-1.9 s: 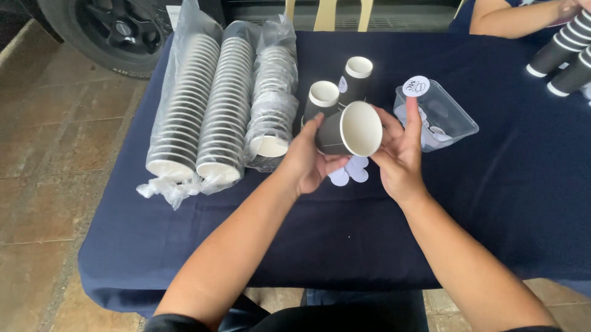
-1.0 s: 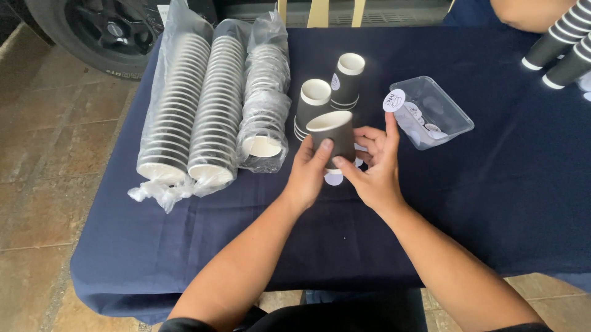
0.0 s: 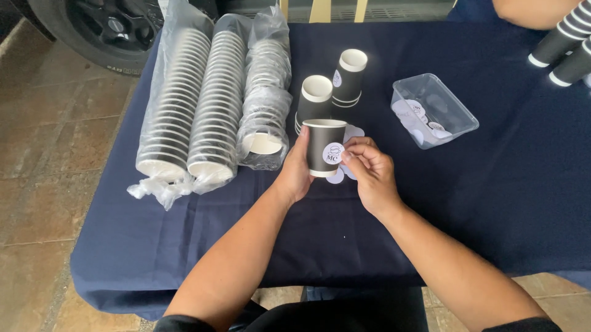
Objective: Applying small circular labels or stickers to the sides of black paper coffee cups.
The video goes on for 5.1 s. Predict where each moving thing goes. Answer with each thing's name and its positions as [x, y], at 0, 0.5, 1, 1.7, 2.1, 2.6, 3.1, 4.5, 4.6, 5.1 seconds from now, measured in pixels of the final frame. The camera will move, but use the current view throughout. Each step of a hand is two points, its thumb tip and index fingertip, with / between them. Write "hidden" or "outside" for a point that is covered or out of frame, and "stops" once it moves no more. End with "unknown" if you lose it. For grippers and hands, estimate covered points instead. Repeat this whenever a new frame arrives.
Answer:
black paper cup: [324, 148] [326, 149] [327, 150] [330, 150] [331, 151] [329, 149] [321, 146] [351, 68] stops
round white logo sticker: [333, 154] [331, 155] [331, 155] [335, 156] [334, 157] [331, 152] [326, 153] [336, 68] stops
left hand: [308, 125]/[332, 129] [315, 126]/[338, 139] [322, 123]/[336, 137] [323, 128]/[331, 140] [329, 133]/[332, 140] [326, 132]/[321, 126] [317, 131]/[312, 126] [331, 156]/[335, 155] [331, 156]/[334, 155] [328, 150]/[332, 148]
right hand: [342, 155]/[340, 158] [340, 155]/[340, 156] [341, 155]/[341, 157] [337, 157]/[346, 158] [337, 154]/[357, 129] [343, 150]/[346, 128] [320, 183]/[339, 130] [413, 107]/[415, 108] [420, 109]/[417, 104] [422, 103]/[424, 101]

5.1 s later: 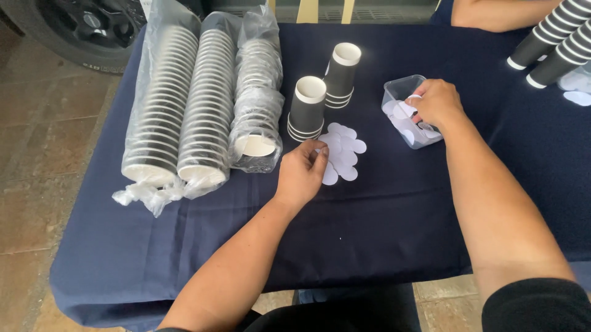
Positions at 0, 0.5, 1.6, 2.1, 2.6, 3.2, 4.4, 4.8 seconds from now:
black paper cup: [308, 103] [315, 96] [300, 128] [297, 124] stops
short stack of black paper cups: [306, 120] [314, 125] [323, 97] stops
round white logo sticker: [413, 100] [371, 109] [361, 112] [349, 115] [339, 134] [322, 142] stops
left hand: [321, 151]/[325, 148] [324, 97]/[303, 63] [315, 126]/[300, 101] [352, 295]/[353, 267] outside/[381, 324] [315, 144]/[323, 149] [324, 151]/[322, 152] [327, 150]/[327, 148]
right hand: [410, 104]/[412, 101] [378, 107]/[365, 106] [359, 116]/[350, 106] [353, 117]/[347, 104] [346, 134]/[343, 127] [337, 149]/[335, 135] [332, 151]/[335, 146] [333, 151]/[332, 146]

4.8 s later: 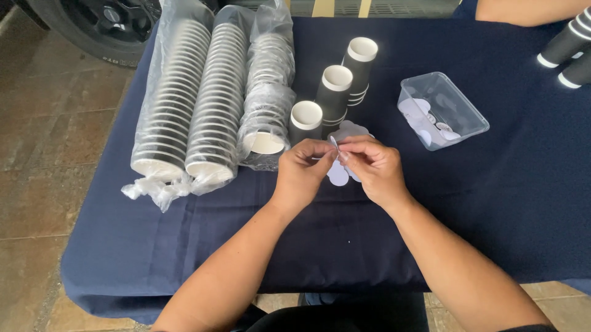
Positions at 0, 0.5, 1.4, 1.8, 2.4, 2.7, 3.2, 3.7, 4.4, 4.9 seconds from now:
round white logo sticker: [333, 144] [332, 144] [331, 144] [330, 144] [331, 145] [331, 144] [330, 144] [330, 144] [345, 147] [355, 165]
right hand: [343, 154]/[342, 149] [339, 155]/[339, 150] [339, 154]/[338, 152] [339, 155]/[339, 152] [339, 154]/[338, 152] [339, 155]/[338, 152] [339, 155]/[338, 152] [340, 155]/[337, 151] [354, 147]/[351, 142] [355, 161]/[340, 160]

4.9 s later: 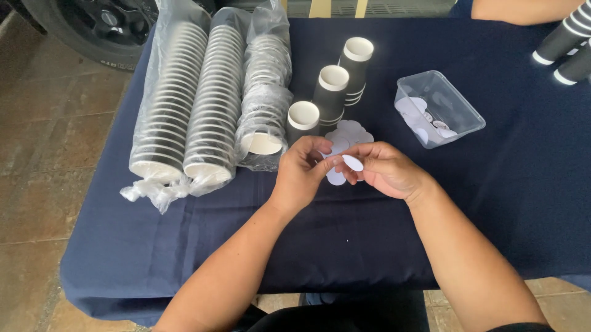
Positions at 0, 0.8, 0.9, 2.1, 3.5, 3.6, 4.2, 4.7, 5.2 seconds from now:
black paper cup: [303, 123] [307, 126] [306, 124] [334, 130] [328, 139] stops
round white logo sticker: [353, 163] [357, 111] [364, 102] [402, 87] [339, 142] [339, 143] [339, 144] [338, 143] [334, 146]
left hand: [339, 156]/[329, 148] [317, 132]/[304, 101] [314, 133]/[302, 97] [316, 124]/[336, 129] [327, 132]/[334, 130] [327, 133]/[334, 128] [324, 134]/[337, 129] [327, 134]/[336, 128] [340, 144]/[333, 133]
right hand: [352, 159]/[338, 158] [368, 134]/[365, 117] [365, 135]/[369, 108] [348, 148]/[402, 99] [352, 141]/[349, 142] [350, 142]/[347, 143] [350, 143]/[348, 143] [350, 143]/[348, 144] [340, 146]/[352, 140]

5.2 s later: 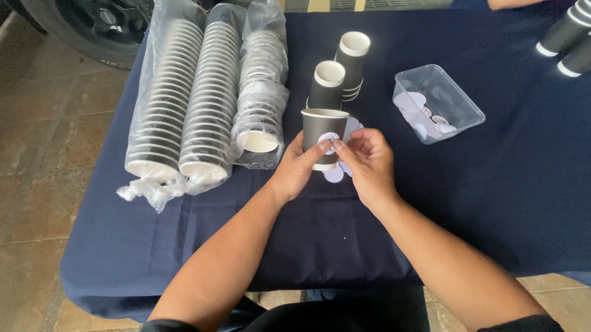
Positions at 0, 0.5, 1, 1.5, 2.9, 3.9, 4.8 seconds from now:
black paper cup: [324, 138] [317, 147] [313, 140] [375, 69] [351, 42] [349, 54] [349, 54]
short stack of black paper cups: [327, 88] [327, 88] [327, 88] [327, 88] [298, 103] stops
round white logo sticker: [328, 143] [324, 152] [315, 140] [377, 57] [337, 36] [333, 57] [333, 57]
left hand: [333, 141]/[328, 129] [347, 154]/[325, 131] [298, 129]/[302, 120] [319, 142]/[325, 145] [317, 142]/[307, 128] [320, 149]/[322, 143] [324, 142]/[327, 136]
right hand: [334, 143]/[347, 136] [333, 145]/[334, 132] [310, 174]/[332, 126] [397, 86]/[412, 53] [351, 30]/outside [414, 101]/[417, 98] [355, 130]/[349, 125]

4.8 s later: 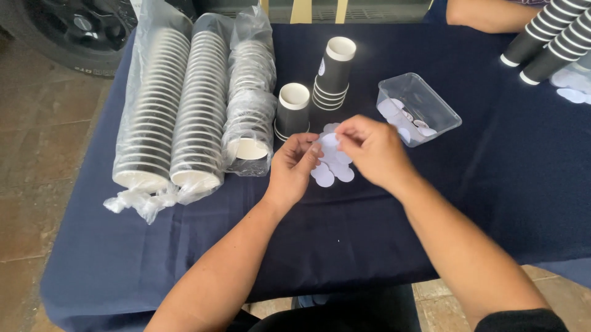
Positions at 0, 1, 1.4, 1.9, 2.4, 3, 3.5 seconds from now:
round white logo sticker: [331, 141] [321, 142] [317, 147] [319, 144] stops
right hand: [346, 136]/[340, 131] [327, 148]/[328, 145] [323, 153]/[322, 151] [324, 153]/[326, 149] stops

